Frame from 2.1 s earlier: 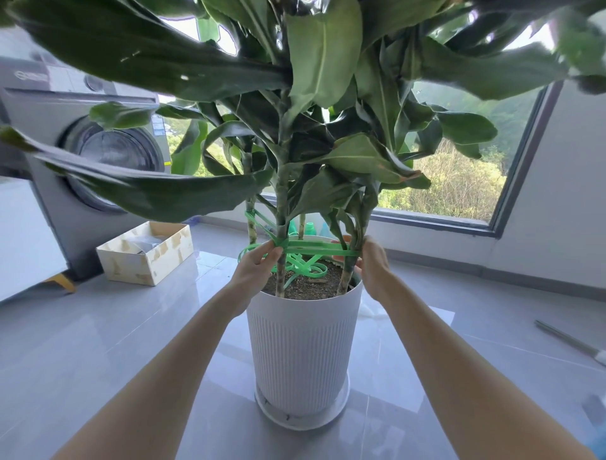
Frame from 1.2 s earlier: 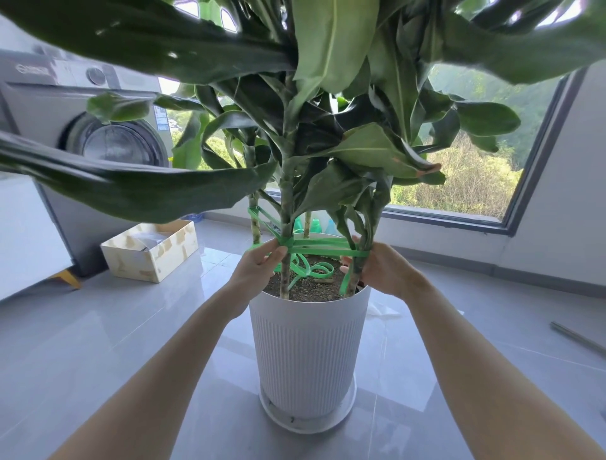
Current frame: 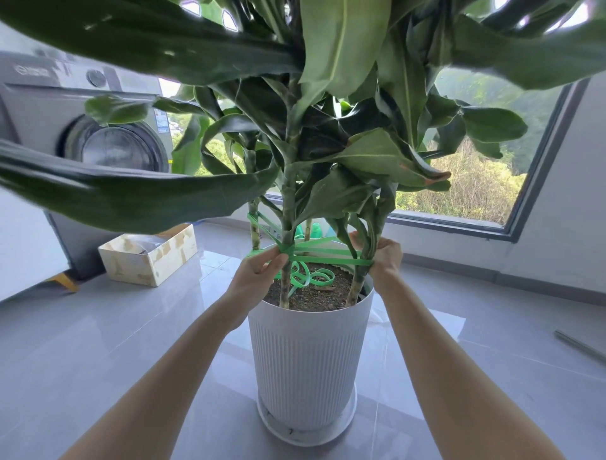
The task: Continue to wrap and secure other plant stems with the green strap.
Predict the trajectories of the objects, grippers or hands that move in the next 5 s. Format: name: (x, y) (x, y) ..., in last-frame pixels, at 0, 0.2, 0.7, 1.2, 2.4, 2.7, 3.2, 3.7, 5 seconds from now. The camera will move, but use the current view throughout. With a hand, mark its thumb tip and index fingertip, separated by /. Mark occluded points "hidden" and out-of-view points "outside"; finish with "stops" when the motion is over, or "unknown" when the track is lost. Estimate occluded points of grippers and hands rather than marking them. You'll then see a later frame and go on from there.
green strap: (325, 255) (327, 256) (328, 256) (327, 257) (327, 259) (328, 259) (327, 260) (336, 262) (338, 261)
left hand: (287, 254)/(295, 241) (287, 254)/(293, 240) (286, 253)/(293, 236) (285, 254)/(290, 242) (284, 254)/(291, 239) (285, 254)/(288, 241) (282, 254)/(287, 242) (315, 263)/(313, 253) (322, 256)/(313, 258)
right hand: (350, 238)/(353, 238) (350, 237)/(351, 239) (370, 245)/(371, 237) (374, 252)/(377, 245) (377, 257)/(377, 255) (378, 260)/(377, 262) (381, 266)/(373, 264) (410, 280)/(375, 265) (370, 258)/(364, 253)

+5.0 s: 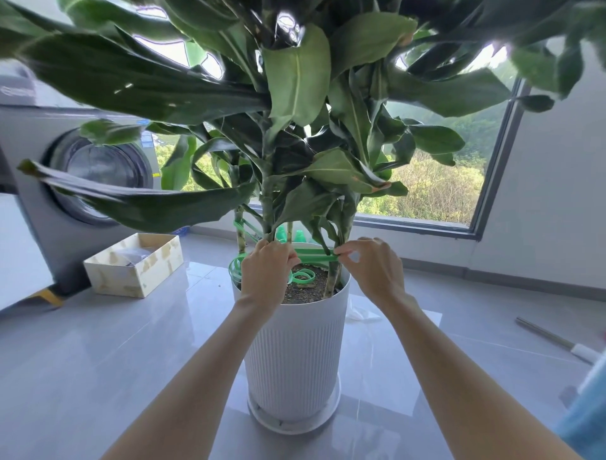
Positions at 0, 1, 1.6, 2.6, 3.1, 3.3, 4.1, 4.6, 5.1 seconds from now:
green strap: (312, 255) (308, 253) (286, 251) (301, 254) stops
curly green strap: (298, 277) (298, 277) (298, 277) (298, 277) (240, 265) (226, 260) (217, 275) (225, 283) (239, 296)
left hand: (300, 253)/(292, 255) (298, 248)/(288, 247) (273, 262)/(264, 261) (232, 285)/(247, 264) (242, 256)/(249, 250) (234, 249)/(240, 248) (237, 269)/(233, 271) (243, 274)/(242, 268) (233, 281)/(249, 275)
right hand: (340, 253)/(335, 249) (324, 251)/(324, 250) (297, 251)/(297, 252) (299, 250)/(296, 248) (298, 259)/(305, 264) (298, 259)/(303, 264) (263, 278)/(255, 274) (263, 294)/(261, 298) (278, 300)/(283, 302)

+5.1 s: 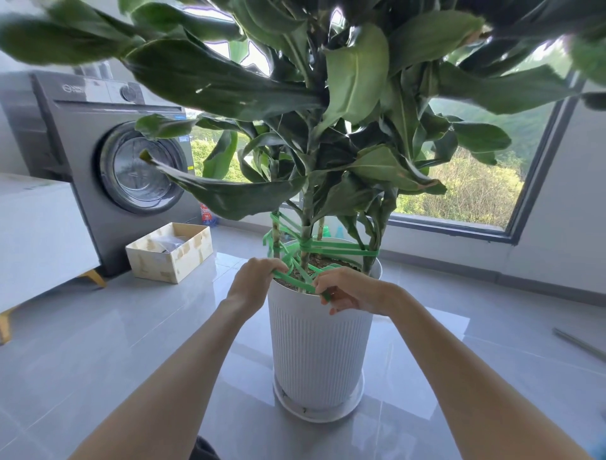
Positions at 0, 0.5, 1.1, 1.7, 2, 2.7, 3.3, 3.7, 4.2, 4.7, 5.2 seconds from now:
curly green strap: (295, 280) (288, 285) (294, 269) (292, 255) (292, 262) (287, 284) (304, 300) (302, 309) (296, 307) (299, 309) (294, 293)
left hand: (270, 270)/(284, 265) (256, 273)/(267, 272) (238, 273)/(254, 251) (252, 274)/(257, 274) (250, 275)/(264, 278) (226, 303)/(240, 310) (248, 276)/(262, 282) (245, 319)/(247, 312) (259, 338)/(256, 356) (287, 328)/(290, 330) (262, 336)/(266, 348)
right hand: (315, 290)/(321, 291) (309, 294)/(313, 306) (332, 294)/(353, 314) (342, 257)/(328, 270) (334, 252)/(347, 287) (322, 324)/(337, 310) (346, 343)/(358, 342) (373, 306)/(367, 317) (359, 278)/(357, 292) (305, 326)/(323, 322) (333, 284)/(328, 285)

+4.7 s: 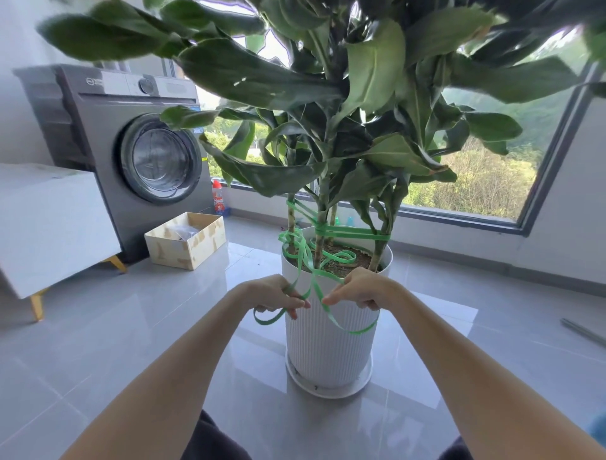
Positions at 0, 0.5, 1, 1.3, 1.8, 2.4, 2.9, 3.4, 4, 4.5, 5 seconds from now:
curly green strap: (315, 287) (310, 272) (291, 248) (295, 244) (295, 249) (323, 273) (352, 300) (377, 329) (359, 308) (395, 322) (392, 314)
left hand: (304, 305)/(305, 308) (280, 312)/(284, 323) (242, 347)/(237, 349) (251, 326)/(253, 335) (282, 307)/(279, 305) (265, 268)/(280, 266) (292, 262)/(280, 242) (329, 285)/(325, 299) (306, 282)/(319, 279) (293, 286)/(306, 287) (333, 268)/(322, 278)
right hand: (321, 303)/(336, 301) (346, 266)/(342, 266) (380, 252)/(374, 241) (353, 238)/(349, 226) (341, 246)/(340, 246) (372, 292)/(376, 299) (388, 334)/(400, 327) (394, 324)/(391, 327) (383, 309)/(387, 296) (385, 298)/(392, 300) (401, 274)/(400, 271)

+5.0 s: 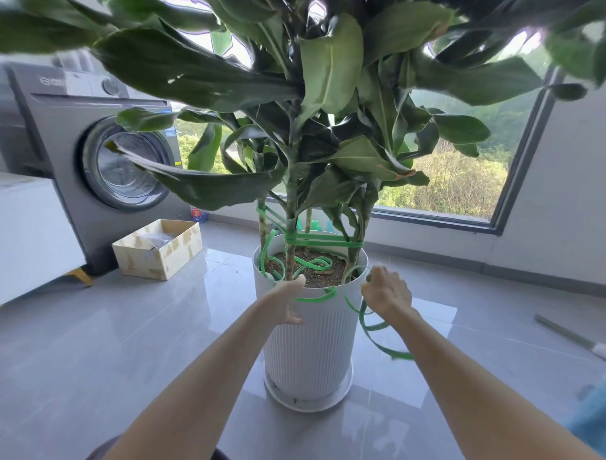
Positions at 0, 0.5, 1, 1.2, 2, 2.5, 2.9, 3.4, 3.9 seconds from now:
curly green strap: (367, 324) (365, 311) (356, 315) (340, 315) (363, 333) (372, 325) (362, 316) (361, 330) (346, 342)
left hand: (306, 278)/(295, 288) (304, 285)/(271, 289) (294, 281)/(275, 282) (283, 277)/(272, 279) (317, 289)/(315, 303) (330, 287)/(300, 297) (322, 283)/(287, 297) (318, 285)/(302, 293) (294, 286)/(285, 289)
right hand: (375, 282)/(375, 278) (349, 290)/(353, 283) (339, 289)/(340, 283) (332, 290)/(332, 283) (349, 291)/(343, 280) (372, 287)/(358, 280) (366, 278)/(358, 278) (357, 280)/(351, 286) (346, 288)/(339, 286)

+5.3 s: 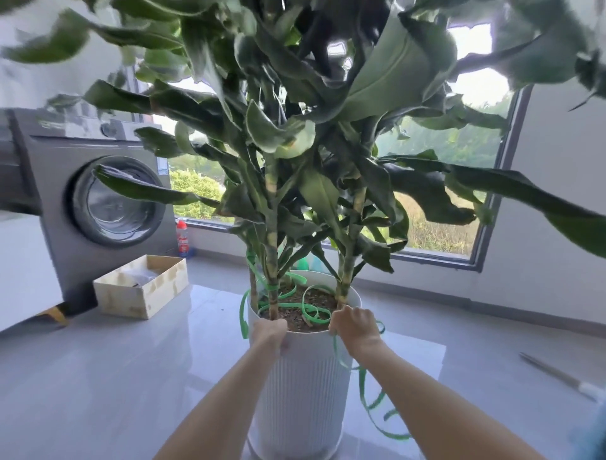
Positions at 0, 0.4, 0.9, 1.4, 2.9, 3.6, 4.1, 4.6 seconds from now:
curly green strap: (365, 384) (349, 381) (324, 371) (302, 368) (249, 368) (293, 368) (290, 342) (300, 352)
left hand: (278, 326)/(273, 325) (283, 320)/(272, 325) (295, 309)/(300, 327) (307, 310)/(306, 325) (265, 309)/(269, 322) (249, 306)/(264, 317) (266, 310)/(279, 324) (267, 331)/(275, 344)
right hand: (340, 323)/(337, 323) (341, 328)/(330, 328) (330, 300)/(324, 300) (327, 303)/(325, 296) (305, 313)/(305, 326) (282, 347)/(291, 378) (297, 351)/(298, 360) (338, 339)/(341, 340)

